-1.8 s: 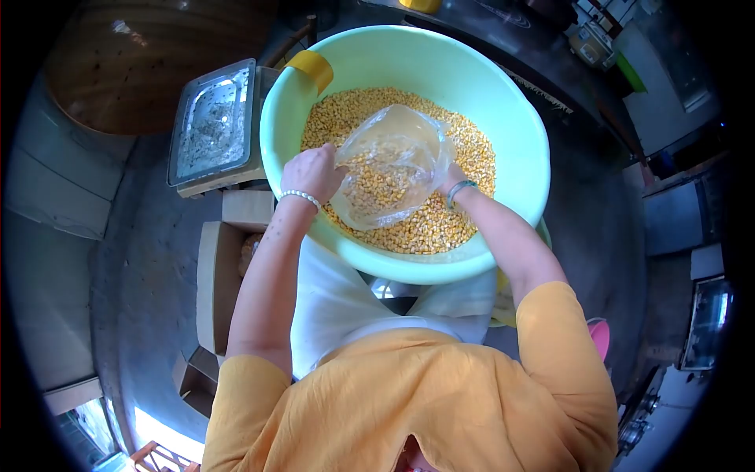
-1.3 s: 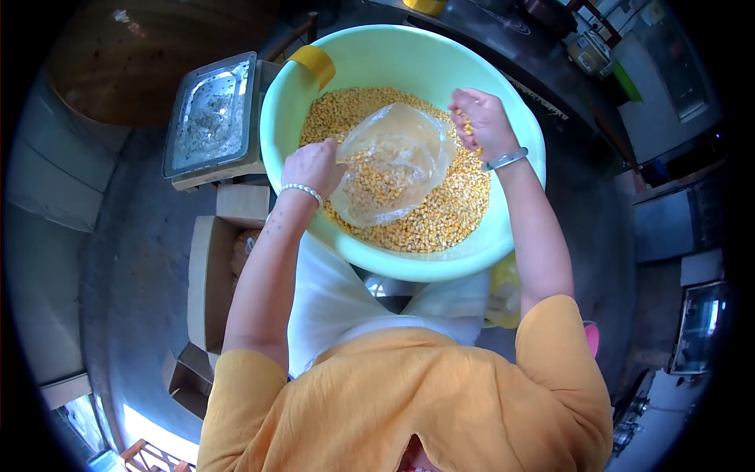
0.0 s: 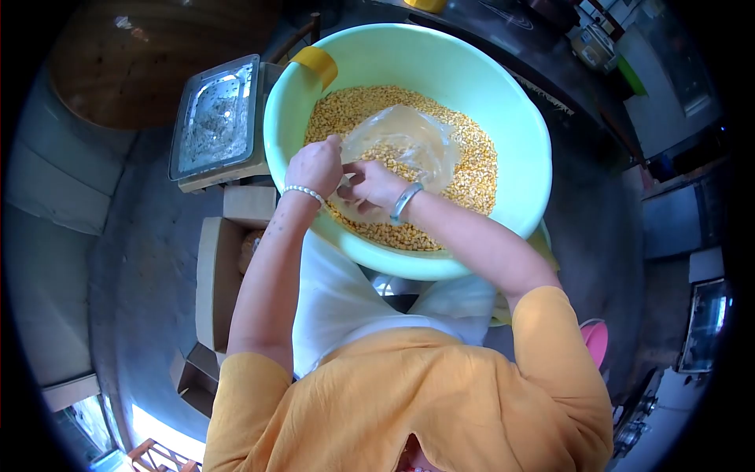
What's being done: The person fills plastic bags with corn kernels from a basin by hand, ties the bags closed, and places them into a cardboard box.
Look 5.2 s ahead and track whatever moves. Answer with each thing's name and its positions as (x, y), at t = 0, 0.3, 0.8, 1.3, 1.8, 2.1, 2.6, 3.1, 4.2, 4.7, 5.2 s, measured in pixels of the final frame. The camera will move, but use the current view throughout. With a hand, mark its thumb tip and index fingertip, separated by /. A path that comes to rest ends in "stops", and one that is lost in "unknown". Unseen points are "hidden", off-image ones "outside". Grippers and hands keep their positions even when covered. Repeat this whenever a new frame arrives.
clear plastic bag of corn kernels: (393, 160) (394, 161) (387, 175) (394, 165) (394, 167) (395, 167) (393, 168) (388, 173) (384, 164) (392, 158) (393, 159)
left hand: (335, 155)/(332, 151) (338, 152)/(332, 146) (323, 172)/(329, 132) (336, 167)/(331, 146) (343, 168)/(332, 156) (348, 173)/(332, 161) (342, 173)/(331, 166) (332, 167)/(327, 168) (344, 167)/(331, 170) stops
right hand: (342, 193)/(337, 177) (345, 199)/(338, 183) (390, 150)/(376, 138) (461, 133)/(456, 126) (425, 172)/(425, 164) (425, 172)/(423, 160) (432, 159)/(438, 155) (366, 163)/(372, 173) (407, 128)/(395, 118) (441, 155)/(442, 148) (419, 172)/(425, 174)

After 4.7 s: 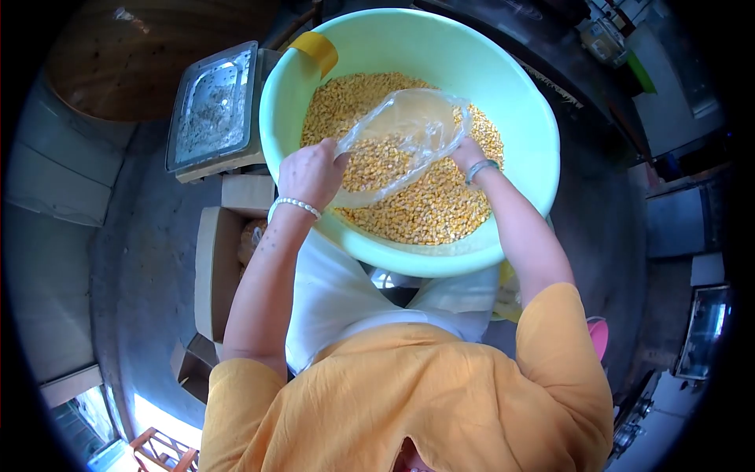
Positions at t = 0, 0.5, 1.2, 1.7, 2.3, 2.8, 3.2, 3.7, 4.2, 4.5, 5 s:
right hand: (445, 145)/(446, 138) (422, 162)/(427, 164) (455, 141)/(456, 150) (376, 129)/(389, 143) (400, 127)/(398, 127) (391, 201)/(385, 200) (460, 130)/(458, 125) (423, 172)/(429, 163) (419, 173)/(426, 168) (422, 171)/(429, 167) (469, 118)/(470, 127)

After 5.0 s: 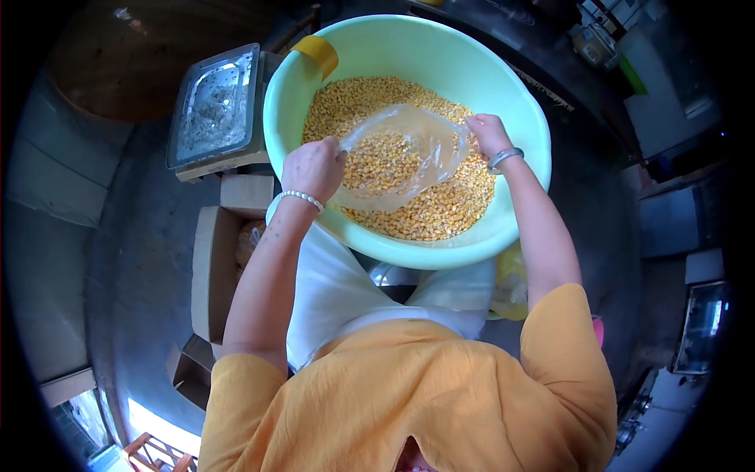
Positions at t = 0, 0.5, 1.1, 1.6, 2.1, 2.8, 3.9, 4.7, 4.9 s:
left hand: (342, 153)/(330, 158) (340, 152)/(330, 156) (339, 152)/(330, 156) (339, 156)/(329, 155) (340, 155)/(330, 156) (343, 154)/(332, 156) (332, 148)/(331, 142) (335, 150)/(328, 153) (337, 152)/(329, 155)
right hand: (465, 119)/(465, 128) (371, 143)/(381, 149) (382, 148)/(382, 148) (445, 91)/(435, 87) (429, 154)/(434, 146) (421, 169)/(425, 159) (341, 153)/(347, 157) (376, 210)/(365, 211) (410, 129)/(399, 125)

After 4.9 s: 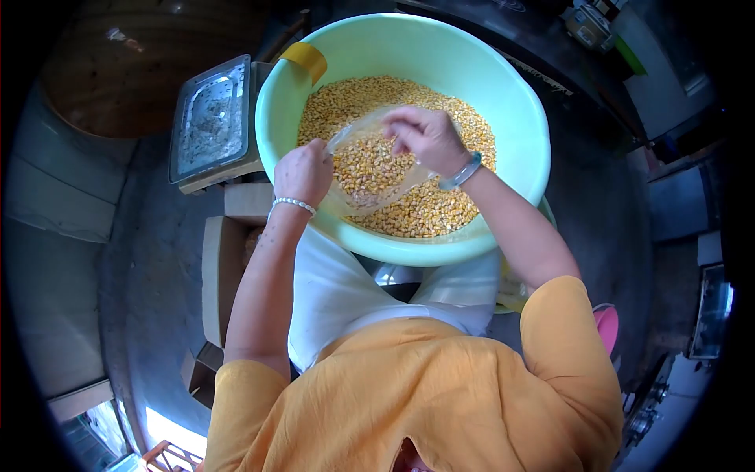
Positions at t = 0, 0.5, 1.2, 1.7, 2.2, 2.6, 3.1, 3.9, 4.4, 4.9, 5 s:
right hand: (393, 127)/(382, 124) (430, 153)/(433, 148) (413, 168)/(417, 156) (414, 158)/(422, 147) (439, 96)/(437, 110) (347, 156)/(356, 159) (343, 150)/(347, 151) (413, 159)/(417, 141) (416, 165)/(421, 142) (416, 166)/(418, 155) (419, 169)/(421, 160)

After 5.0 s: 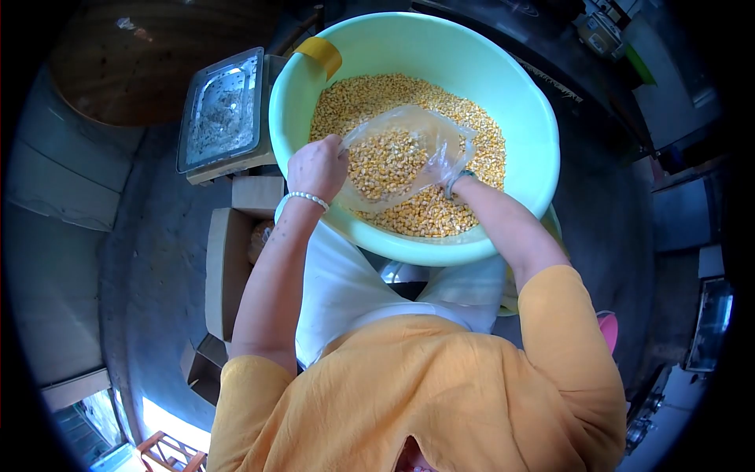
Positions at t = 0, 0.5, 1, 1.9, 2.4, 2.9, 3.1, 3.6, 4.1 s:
right hand: (429, 169)/(432, 159) (469, 101)/(469, 113) (378, 137)/(387, 142) (446, 151)/(450, 140) (422, 171)/(429, 159) (423, 168)/(428, 159) (422, 170)/(428, 158) (481, 95)/(477, 110) (339, 155)/(342, 155)

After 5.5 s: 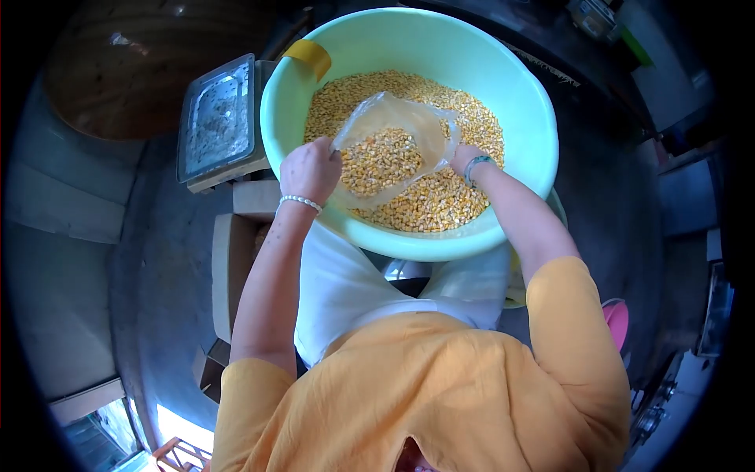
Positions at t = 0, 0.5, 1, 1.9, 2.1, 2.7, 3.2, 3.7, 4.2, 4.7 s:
clear plastic bag of corn kernels: (390, 151) (388, 150) (387, 150) (374, 156) (380, 155) (391, 152) stops
right hand: (449, 158)/(457, 156) (437, 162)/(440, 163) (457, 127)/(463, 132) (389, 129)/(391, 129) (391, 129)/(380, 132) (432, 147)/(432, 137) (422, 171)/(432, 159) (421, 163)/(430, 158) (422, 166)/(429, 160) (441, 153)/(448, 152)

